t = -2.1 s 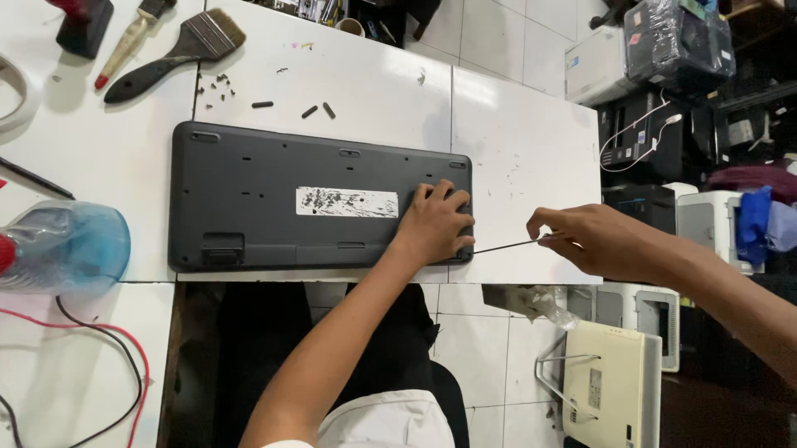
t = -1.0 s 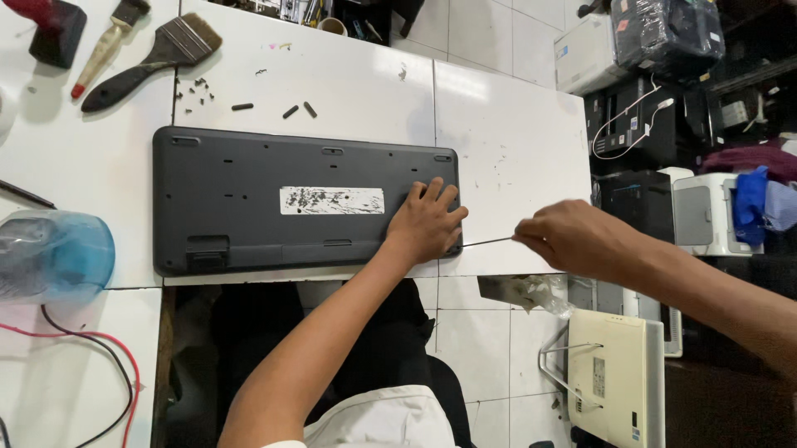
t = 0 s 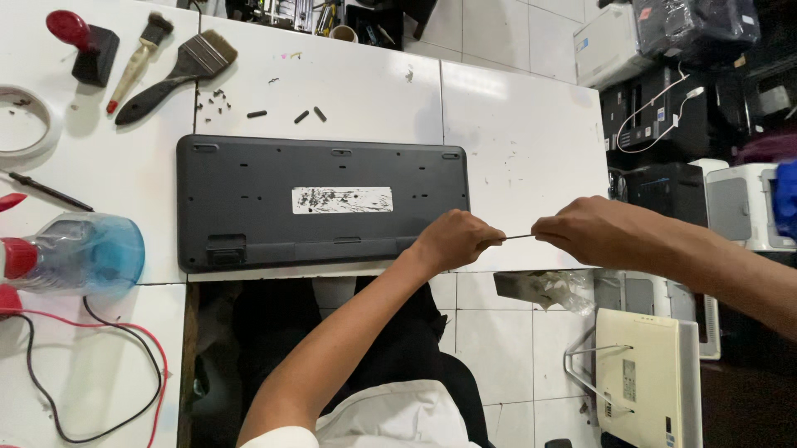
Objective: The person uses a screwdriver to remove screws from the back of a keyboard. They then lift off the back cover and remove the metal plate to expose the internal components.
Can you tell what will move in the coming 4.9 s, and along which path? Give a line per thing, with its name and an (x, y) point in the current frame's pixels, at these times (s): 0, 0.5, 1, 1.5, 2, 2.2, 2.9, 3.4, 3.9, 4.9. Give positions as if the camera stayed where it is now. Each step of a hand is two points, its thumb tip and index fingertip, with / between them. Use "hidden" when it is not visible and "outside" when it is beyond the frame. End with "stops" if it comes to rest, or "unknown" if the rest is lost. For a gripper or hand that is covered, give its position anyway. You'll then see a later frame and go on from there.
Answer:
yellow and black screwdriver: (530, 235) (528, 229) (525, 230) (525, 225) (535, 217) (546, 208) (522, 136) (438, 127) (405, 146) (200, 230)
left hand: (496, 240)/(502, 242) (499, 239)/(500, 237) (497, 243)/(501, 238) (496, 247)/(499, 235) (491, 242)/(496, 230) (478, 241)/(487, 222) (428, 177)/(433, 160) (237, 99)/(237, 98) (221, 114)/(218, 107) (164, 255)/(175, 211)
right hand: (539, 243)/(532, 234) (537, 223)/(529, 218) (532, 231)/(530, 230) (534, 228)/(523, 225) (552, 218)/(542, 216) (561, 206)/(549, 202) (542, 138)/(531, 126) (461, 132)/(451, 118) (425, 154)/(412, 141) (191, 230)/(206, 227)

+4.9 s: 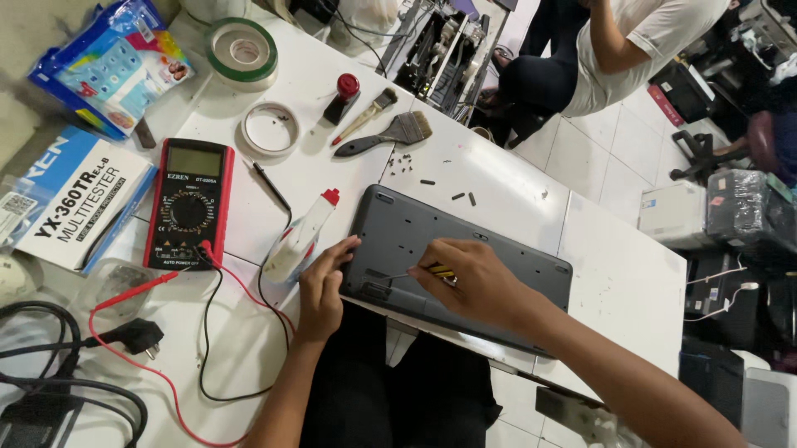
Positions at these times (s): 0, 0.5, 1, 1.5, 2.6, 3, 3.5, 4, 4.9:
black keyboard: (458, 268) (458, 268) (464, 273) (461, 272) (457, 274) (459, 274) (456, 276) (469, 280) (472, 277)
yellow and black screwdriver: (417, 273) (449, 258) (535, 328) (527, 341) (578, 362) (574, 366) (575, 357) (584, 358) (572, 359)
long black battery cover: (448, 317) (448, 317) (448, 317) (448, 317) (448, 317) (448, 317) (448, 317) (448, 317) (461, 337)
left hand: (336, 270)/(357, 238) (365, 276)/(375, 252) (393, 299)/(394, 294) (381, 298)/(377, 295) (390, 312)/(390, 297) (390, 310)/(389, 302) (507, 378)/(521, 369) (483, 355)/(480, 349) (438, 330)/(442, 321)
right hand: (411, 270)/(422, 272) (448, 256)/(468, 259) (479, 329)/(484, 298) (476, 341)/(477, 314) (537, 358)/(543, 336) (536, 360)/(550, 355) (541, 352)/(532, 341) (549, 360)/(542, 349) (538, 361)/(537, 352)

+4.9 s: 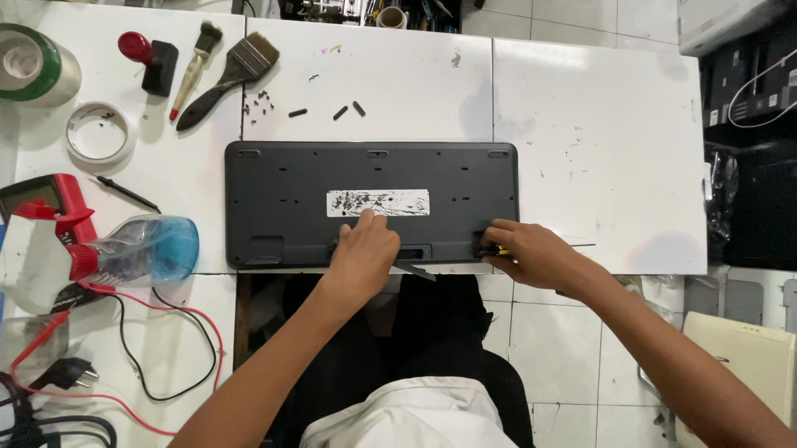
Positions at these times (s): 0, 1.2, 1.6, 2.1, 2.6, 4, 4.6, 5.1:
yellow and black screwdriver: (530, 248) (538, 237) (540, 241) (530, 246) (489, 249) (456, 245) (463, 246) (469, 243)
long black battery cover: (401, 265) (228, 31) (184, 69) (179, 137) (173, 141) stops
left hand: (380, 265)/(379, 255) (231, 41)/(227, 28) (172, 94)/(172, 75) (198, 145)/(185, 133) (381, 229)/(388, 223) (452, 249)/(449, 240) (459, 251)/(467, 246) (461, 247)/(462, 244)
right hand: (492, 262)/(491, 252) (507, 235)/(512, 238) (509, 240)/(515, 244) (548, 246)/(543, 243) (486, 243)/(494, 243) (474, 254)/(444, 243) (484, 257)/(479, 253) (477, 234)/(461, 224)

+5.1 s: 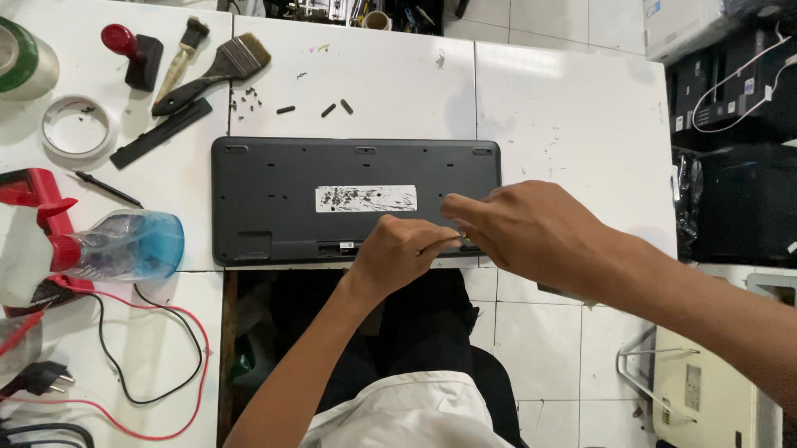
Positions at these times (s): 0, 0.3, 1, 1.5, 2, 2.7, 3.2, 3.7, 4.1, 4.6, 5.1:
yellow and black screwdriver: (461, 234) (449, 230) (455, 228) (473, 219) (487, 221) (499, 218) (501, 218) (504, 217) (517, 216) (458, 225) (446, 236)
left hand: (453, 239)/(453, 237) (447, 239)/(444, 235) (457, 238)/(452, 233) (413, 250)/(415, 237) (411, 241)/(416, 246) (414, 244)/(420, 249) (418, 241)/(424, 245) (420, 242)/(419, 233) (271, 116)/(269, 117) (236, 101)/(251, 111) (252, 109)/(257, 109)
right hand: (469, 223)/(454, 214) (454, 238)/(451, 217) (457, 243)/(451, 220) (481, 225)/(474, 213) (493, 223)/(487, 214) (501, 219)/(498, 210) (504, 219)/(500, 209) (510, 217)/(507, 208) (522, 219)/(521, 211) (464, 232)/(465, 225) (450, 240)/(450, 235)

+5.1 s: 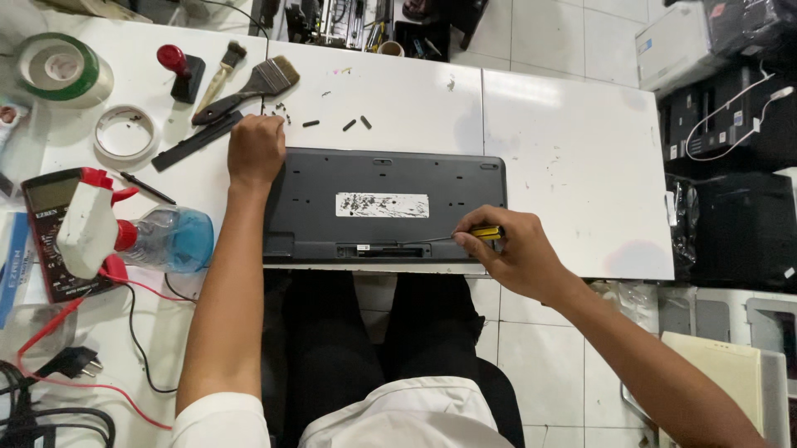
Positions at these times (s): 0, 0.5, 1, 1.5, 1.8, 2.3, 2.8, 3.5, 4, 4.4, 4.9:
yellow and black screwdriver: (456, 236) (458, 233) (449, 245) (429, 233) (425, 232) (421, 228) (412, 221) (417, 225) (459, 210) (481, 216) (488, 219)
left hand: (276, 126)/(280, 126) (355, 193)/(364, 180) (377, 223)/(391, 214) (407, 242)/(425, 230) (410, 240)/(429, 229) (416, 232)/(423, 223) (415, 232)/(413, 228) (422, 234)/(409, 235) (398, 246)/(398, 242) (398, 248)/(392, 246) (404, 249)/(392, 236)
right hand: (459, 240)/(459, 236) (458, 226)/(466, 226) (451, 242)/(458, 243) (428, 239)/(434, 234) (432, 239)/(433, 236) (435, 221)/(426, 211) (425, 219)/(395, 191) (420, 235)/(412, 200) (468, 204)/(465, 205) (488, 208)/(485, 208) (494, 212)/(489, 209)

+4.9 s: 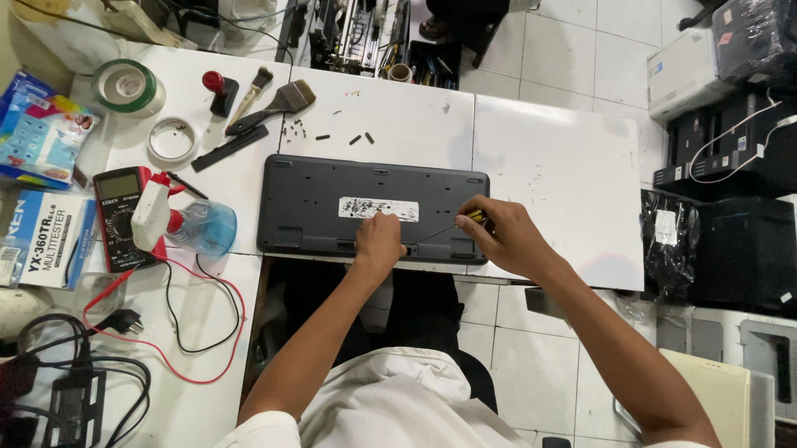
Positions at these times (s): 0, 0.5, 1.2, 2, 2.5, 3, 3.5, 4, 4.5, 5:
yellow and black screwdriver: (456, 225) (471, 223) (451, 224) (378, 238) (355, 256) (360, 266) (424, 205) (462, 240) (506, 256) (492, 255)
left hand: (398, 249)/(388, 237) (299, 143)/(299, 148) (293, 151)/(302, 142) (339, 227)/(342, 218) (340, 227)/(342, 219) (340, 226)/(342, 219) (350, 241)/(349, 234) (378, 250)/(397, 224) (413, 259)/(422, 251) (441, 291)/(455, 276)
right hand: (460, 219)/(459, 217) (475, 217)/(475, 217) (459, 220)/(457, 220) (378, 234)/(377, 232) (348, 266)/(355, 260) (354, 275)/(353, 268) (399, 207)/(405, 214) (438, 237)/(438, 234) (475, 260)/(470, 251) (468, 257)/(471, 254)

